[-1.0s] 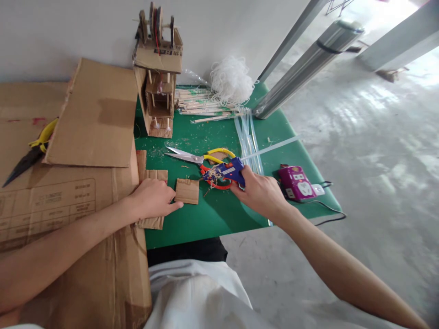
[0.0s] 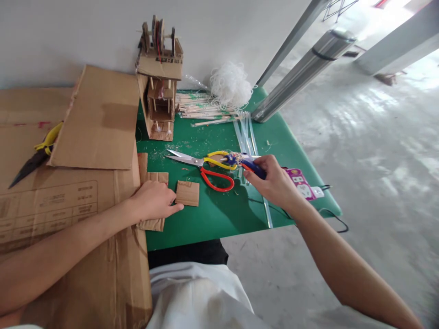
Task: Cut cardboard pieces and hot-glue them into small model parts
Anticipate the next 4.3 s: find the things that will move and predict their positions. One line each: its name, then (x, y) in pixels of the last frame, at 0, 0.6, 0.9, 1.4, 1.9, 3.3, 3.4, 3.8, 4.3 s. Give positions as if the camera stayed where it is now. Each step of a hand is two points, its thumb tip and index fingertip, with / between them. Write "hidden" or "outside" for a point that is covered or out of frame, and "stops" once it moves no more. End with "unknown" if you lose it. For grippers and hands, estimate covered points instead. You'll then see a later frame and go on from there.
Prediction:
blue hot glue gun: (246, 164) (238, 150) (243, 151) stops
small rectangular cardboard piece: (152, 222) (162, 184) (183, 171) (194, 175) stops
left hand: (183, 205)/(166, 208) (168, 151)/(157, 168) (193, 145)/(170, 155) (179, 187)/(173, 171) (180, 201)/(164, 197) (178, 199)/(181, 194) (178, 199)/(181, 194) stops
right hand: (242, 171)/(252, 165) (235, 159)/(248, 148) (203, 184)/(201, 174) (206, 178)/(205, 179) (205, 178)/(202, 176) (204, 177)/(199, 174) stops

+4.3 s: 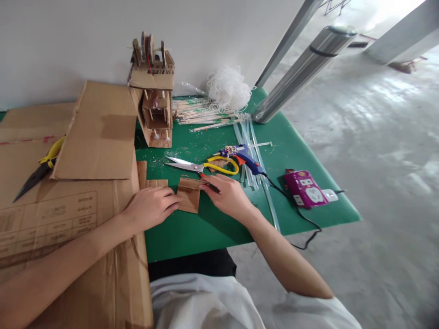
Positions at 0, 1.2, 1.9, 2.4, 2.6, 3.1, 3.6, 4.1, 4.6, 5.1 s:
blue hot glue gun: (244, 156) (244, 156) (244, 156) (244, 156) (244, 156) (244, 156) (244, 156) (243, 155) (243, 156) (287, 138)
left hand: (176, 204)/(177, 202) (176, 205)/(183, 185) stops
right hand: (203, 185)/(199, 183) (202, 185)/(198, 183) (203, 185)/(198, 182) (203, 185)/(198, 182) (203, 186)/(198, 182) (203, 185)/(198, 182) (249, 172)/(255, 161) (253, 172)/(254, 169) (249, 168)/(253, 164) (291, 152)/(297, 152)

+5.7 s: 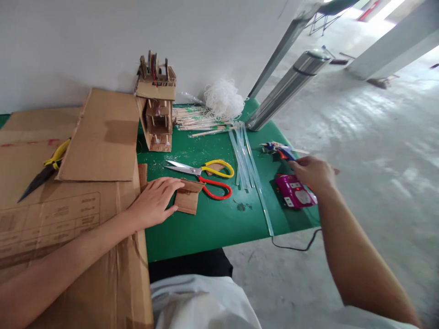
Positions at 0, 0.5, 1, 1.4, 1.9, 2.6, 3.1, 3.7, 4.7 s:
right hand: (290, 162)/(293, 164) (284, 162)/(291, 165) (233, 178)/(231, 175) (196, 188)/(195, 186) stops

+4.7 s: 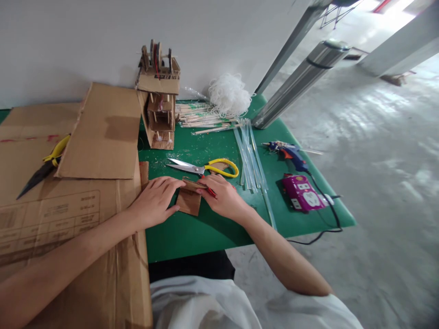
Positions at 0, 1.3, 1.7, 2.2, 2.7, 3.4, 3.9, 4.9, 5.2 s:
small square cardboard piece: (188, 203) (176, 186) (175, 187) (175, 190) (174, 190) (178, 190) (178, 194) (179, 202) (178, 201)
left hand: (178, 206)/(183, 187) (175, 189)/(168, 190) (175, 191)/(169, 190) (178, 197)/(170, 190) (177, 202)/(172, 188) (174, 207)/(172, 196) (178, 212)/(176, 182) (178, 213)/(181, 179) (179, 213)/(181, 182)
right hand: (199, 189)/(196, 188) (202, 188)/(203, 186) (193, 195)/(200, 199) (192, 194)/(197, 197) (194, 191)/(198, 194) (196, 186)/(196, 188) (197, 187)/(194, 187) (197, 188)/(189, 185) (197, 188)/(189, 185)

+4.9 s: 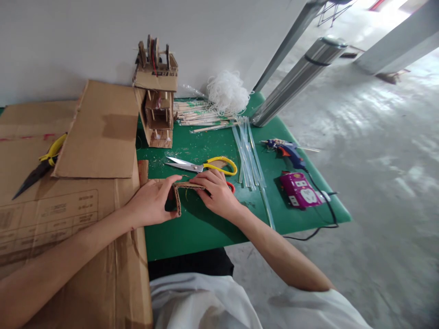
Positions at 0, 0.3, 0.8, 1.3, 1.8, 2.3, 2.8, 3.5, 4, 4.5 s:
right hand: (196, 186)/(188, 183) (196, 186)/(188, 183) (194, 187)/(191, 179) (195, 185)/(194, 181) (196, 183)/(202, 188) (185, 201)/(187, 188) (197, 210)/(193, 205) (224, 247)/(219, 242) (203, 211)/(219, 222) (214, 174)/(210, 174)

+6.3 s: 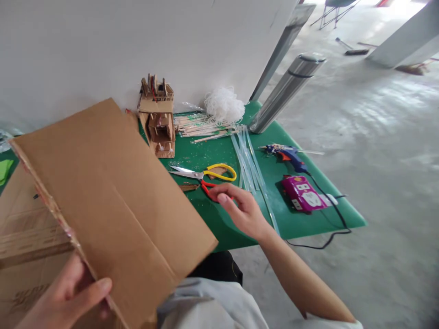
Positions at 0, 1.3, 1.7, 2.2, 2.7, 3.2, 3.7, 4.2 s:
large cardboard sheet: (117, 212) (235, 187) stops
L-shaped cardboard offcut: hidden (152, 174) (155, 192) (156, 201) (151, 200) (155, 210) (171, 211) (222, 202)
left hand: (106, 281)/(106, 232) (156, 183)/(150, 168) (158, 174)/(162, 184) (158, 184)/(166, 189) (154, 183)/(160, 186) (155, 205)/(163, 186) (168, 209)/(167, 191) (183, 225)/(173, 183)
right hand: (219, 195)/(210, 193) (267, 179)/(267, 176) (229, 172)/(224, 170) (207, 170)/(203, 172) (208, 169)/(204, 171) (209, 168)/(205, 170) (179, 231)/(185, 223) (238, 201)/(236, 200)

